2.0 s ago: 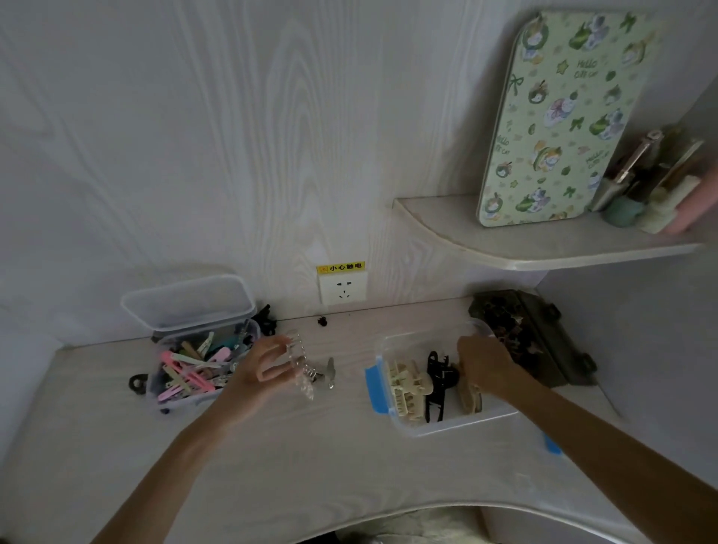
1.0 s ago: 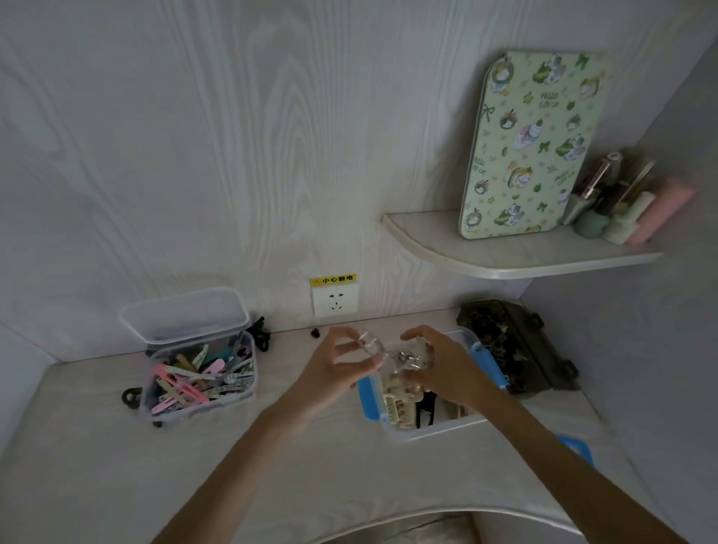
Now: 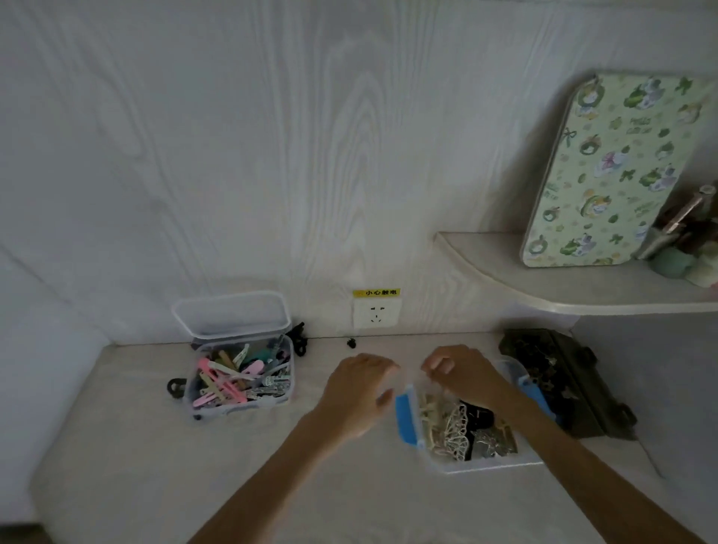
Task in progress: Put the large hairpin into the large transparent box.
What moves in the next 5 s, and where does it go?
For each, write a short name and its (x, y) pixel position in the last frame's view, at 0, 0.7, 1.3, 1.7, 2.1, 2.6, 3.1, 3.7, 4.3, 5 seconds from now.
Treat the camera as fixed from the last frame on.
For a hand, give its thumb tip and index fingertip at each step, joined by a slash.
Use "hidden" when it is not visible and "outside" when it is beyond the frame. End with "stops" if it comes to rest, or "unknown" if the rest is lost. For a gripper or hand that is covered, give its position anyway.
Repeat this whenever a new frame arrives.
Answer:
small clear box of colorful clips: (240, 376) (239, 373) (271, 402) (278, 408) stops
large black looped claw clip: (297, 339) (290, 335) (309, 335) (180, 345) (142, 300) (247, 321) (513, 392) (499, 411) (467, 408) (467, 408)
brown curved claw clip: (177, 388) (177, 388) (177, 388) (174, 387) (185, 388) (156, 363) (426, 395) (476, 415) (467, 426) (467, 426)
brown rectangular claw clip: hidden hidden (205, 344) (205, 344) (205, 344) (205, 344) (205, 344) (205, 344) (205, 344) (190, 342)
left hand: (397, 384)/(403, 359) (187, 390)/(188, 392) (238, 432)/(229, 425) (181, 409)/(182, 399) (182, 382)/(182, 370) (143, 359)/(141, 353) (408, 372)/(415, 370) (469, 412)/(462, 400) (388, 360)/(394, 352) (162, 363)/(175, 354)
right hand: (427, 369)/(421, 374) (293, 325)/(298, 350) (329, 297)/(339, 327) (210, 297)/(215, 328) (190, 281)/(187, 301) (296, 311)/(291, 335) (549, 404)/(556, 435) (482, 372)/(498, 382) (470, 364)/(449, 368) (206, 358)/(223, 348)

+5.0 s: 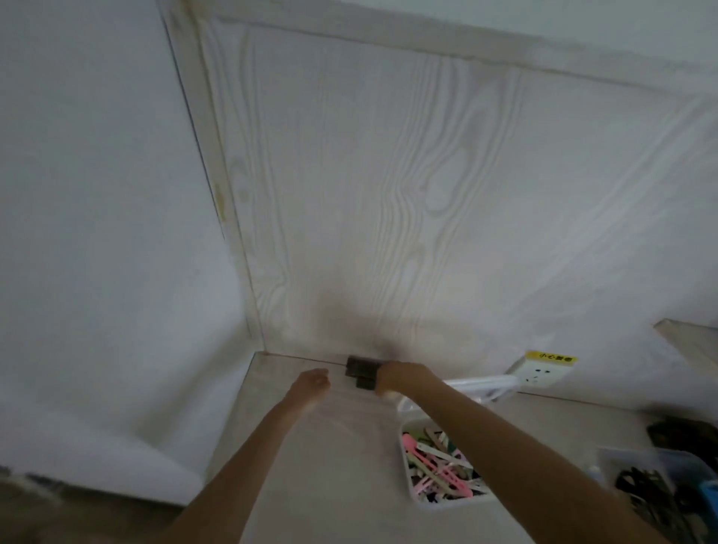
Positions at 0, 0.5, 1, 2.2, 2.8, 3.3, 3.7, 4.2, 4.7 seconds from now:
small clear box of colorful clips: (447, 462) (447, 462) (447, 462) (447, 462) (436, 454) (392, 444) (397, 441) stops
brown rectangular claw clip: (363, 371) (339, 357) (591, 384) (635, 543) outside stops
tiny black claw clip: (496, 456) (496, 456) (496, 456) (496, 456) (496, 456) (496, 456) (493, 467) (598, 431) outside
tiny black claw clip: (492, 395) (492, 395) (492, 395) (492, 395) (492, 395) (492, 395) (501, 424) (655, 432) outside
left hand: (325, 383)/(328, 374) (319, 338)/(317, 348) (593, 385)/(589, 353) (611, 509)/(614, 481) (496, 515)/(502, 470) (485, 446)/(476, 409) (499, 463)/(498, 462) (602, 414)/(604, 424) outside
right hand: (374, 390)/(379, 380) (363, 367)/(353, 353) (596, 423)/(589, 405) outside/(616, 503) (553, 451)/(536, 437) (519, 429)/(494, 388) (518, 428)/(504, 421) (650, 439)/(659, 436) outside

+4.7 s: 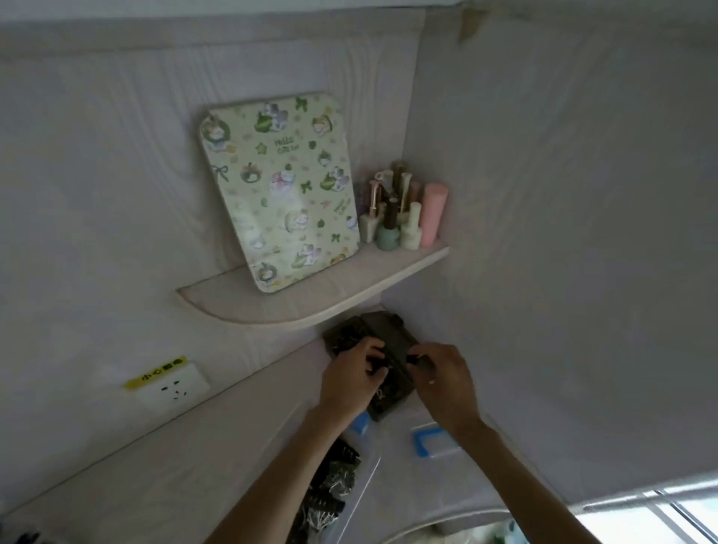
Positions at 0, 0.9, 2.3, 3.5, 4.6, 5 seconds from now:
large transparent box with blue latches: (325, 482) (306, 490) (230, 484) (235, 468) (90, 526) outside
transparent lid with blue handle: (438, 440) (438, 440) (223, 440) (227, 443) (77, 502) outside
left hand: (388, 367)/(384, 341) (261, 507)/(207, 462) (146, 453)/(143, 449) (159, 482)/(146, 518) outside outside
right hand: (416, 368)/(410, 355) (435, 526)/(411, 450) (229, 506)/(202, 502) (274, 424)/(292, 424) (144, 466)/(157, 468) (52, 498)/(67, 489)

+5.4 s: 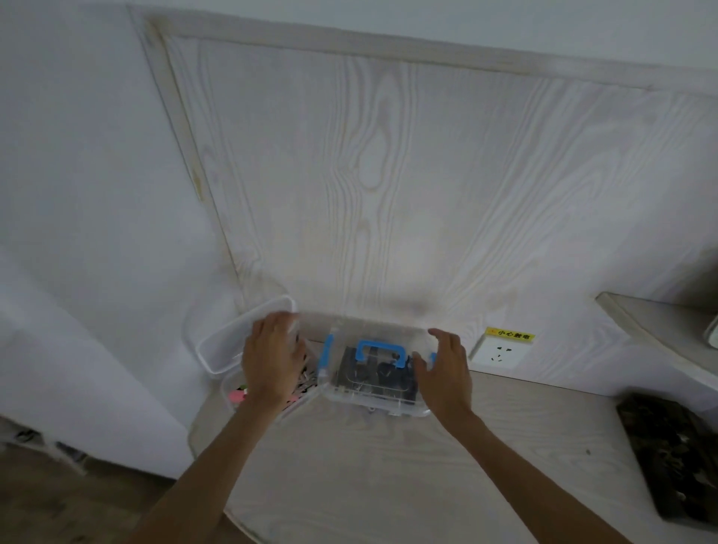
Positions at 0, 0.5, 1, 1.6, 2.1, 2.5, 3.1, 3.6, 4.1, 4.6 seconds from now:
small clear box of colorful clips: (267, 384) (274, 389) (271, 433) (367, 457) (417, 445) (415, 446) (415, 448) (415, 442) (418, 452) (369, 342)
left hand: (302, 341)/(295, 319) (216, 340)/(230, 320) (214, 406)/(235, 382) outside/(382, 489) (432, 523)/(438, 472) (434, 515)/(431, 442) (418, 520)/(420, 452) (428, 492)/(397, 445) (388, 507)/(394, 501) (339, 352)/(331, 348)
right hand: (413, 353)/(427, 331) (289, 320)/(270, 295) (292, 375)/(279, 372) (444, 512)/(418, 482) (478, 514)/(463, 483) (459, 540)/(450, 441) (459, 510)/(449, 448) (476, 445)/(479, 411) (510, 488)/(509, 498) (432, 344)/(444, 364)

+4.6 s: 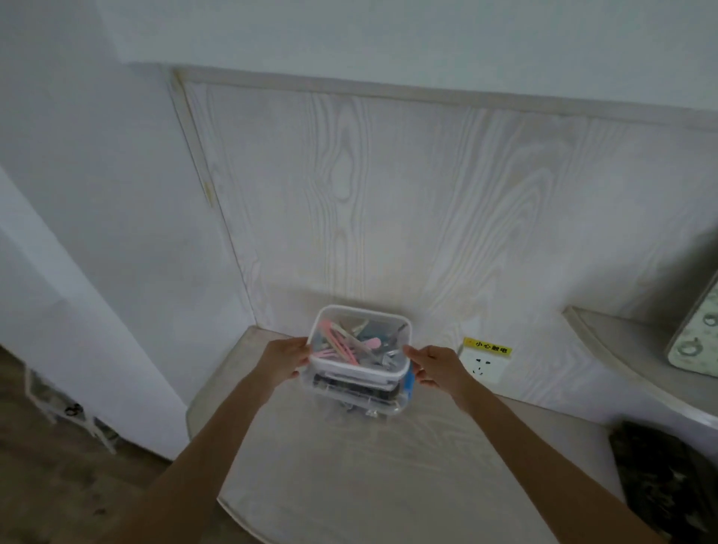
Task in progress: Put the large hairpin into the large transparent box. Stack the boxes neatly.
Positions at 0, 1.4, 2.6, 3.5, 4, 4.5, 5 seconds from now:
small clear box of colorful clips: (359, 345) (251, 305) stops
dark hinged box: (668, 482) (668, 482) (555, 510) (519, 497) (519, 498) (522, 499) (489, 454)
left hand: (314, 344)/(311, 341) (390, 366)/(398, 364) (552, 477)/(519, 471) (494, 394)/(467, 415) (504, 524)/(511, 473) (503, 539)/(515, 452) (445, 438)/(435, 458)
right hand: (402, 345)/(411, 364) (473, 416)/(460, 423) outside (574, 500)/(566, 484) outside/(552, 489) (564, 529)/(559, 480) (552, 478)/(556, 496)

